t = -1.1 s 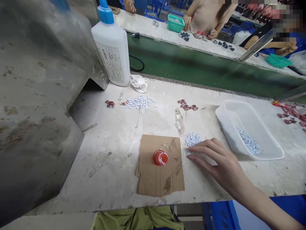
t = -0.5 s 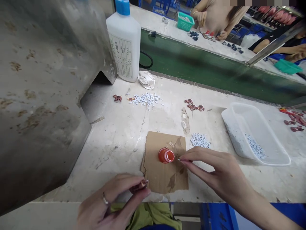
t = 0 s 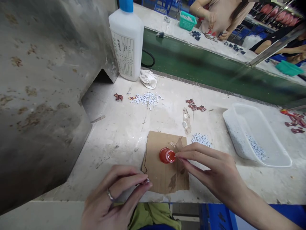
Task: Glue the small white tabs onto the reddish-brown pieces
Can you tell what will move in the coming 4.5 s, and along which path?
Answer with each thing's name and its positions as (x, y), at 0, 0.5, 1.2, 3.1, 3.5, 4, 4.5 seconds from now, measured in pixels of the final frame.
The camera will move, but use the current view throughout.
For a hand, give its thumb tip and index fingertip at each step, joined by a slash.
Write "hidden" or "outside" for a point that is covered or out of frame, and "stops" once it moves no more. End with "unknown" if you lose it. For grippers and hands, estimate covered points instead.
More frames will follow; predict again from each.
reddish-brown piece: (143, 183) (151, 177) (159, 181) (198, 93) stops
small white tab: (175, 156) (178, 155) (169, 177) hidden hidden hidden hidden
small white tab: hidden hidden hidden (212, 151) (210, 162) (208, 160) (175, 155)
left hand: (144, 182)/(145, 181) (151, 180)/(150, 173) (160, 182)/(160, 179) unknown
right hand: (183, 158)/(176, 159) (187, 160)/(182, 162) (175, 179)/(173, 185) (217, 156)/(215, 154) (220, 170)/(211, 167) (210, 162)/(208, 164) (182, 157)/(176, 160)

